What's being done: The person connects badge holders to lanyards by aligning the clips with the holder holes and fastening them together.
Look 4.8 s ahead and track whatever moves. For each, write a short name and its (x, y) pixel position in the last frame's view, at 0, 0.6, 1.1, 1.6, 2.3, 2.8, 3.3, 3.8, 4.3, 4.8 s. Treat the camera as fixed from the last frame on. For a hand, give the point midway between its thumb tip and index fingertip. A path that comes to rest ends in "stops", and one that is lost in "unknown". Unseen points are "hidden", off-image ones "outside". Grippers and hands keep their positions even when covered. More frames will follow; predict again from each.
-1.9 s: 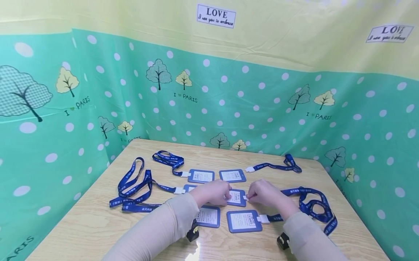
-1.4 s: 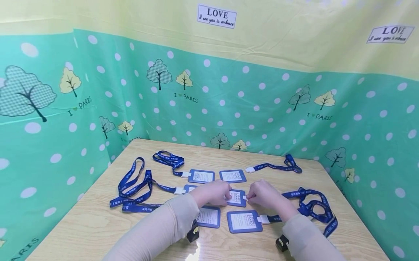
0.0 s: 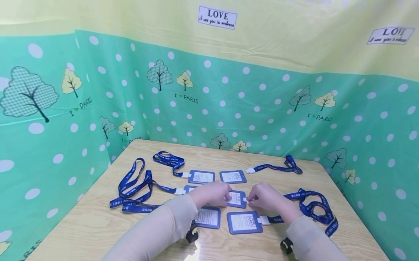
blue lanyard with white clip: (297, 195) (298, 194) (282, 188) stops
left hand: (228, 206) (229, 207) (232, 199) (235, 178) (236, 160) (234, 154) (234, 152) (233, 155) (233, 161) (231, 164)
right hand: (246, 205) (246, 205) (248, 195) (252, 173) (257, 156) (258, 150) (255, 152) (253, 158) (251, 165) (248, 170)

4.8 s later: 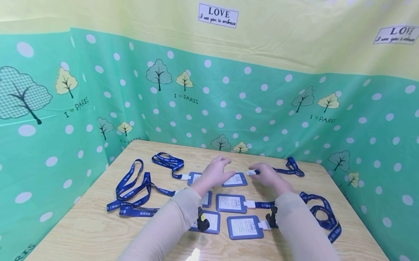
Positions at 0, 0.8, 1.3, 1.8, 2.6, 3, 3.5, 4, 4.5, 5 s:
blue lanyard with white clip: (282, 171) (282, 171) (285, 176) (293, 176) (293, 180) (293, 182) stops
left hand: (231, 167) (228, 169) (232, 171) (237, 174) (238, 183) (236, 187) (231, 191) (231, 187) (235, 181) (236, 183)
right hand: (249, 173) (250, 177) (252, 178) (255, 181) (257, 185) (256, 188) (252, 193) (254, 186) (255, 186) (253, 190)

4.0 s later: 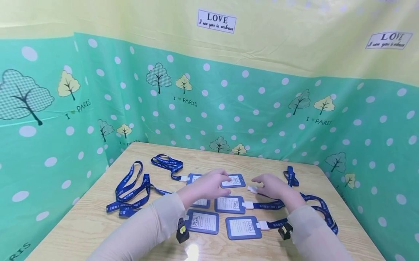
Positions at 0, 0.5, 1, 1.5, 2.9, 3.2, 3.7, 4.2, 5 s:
left hand: (229, 187) (233, 182) (235, 184) (235, 189) (231, 174) (230, 177) (228, 183) (226, 186) (224, 188)

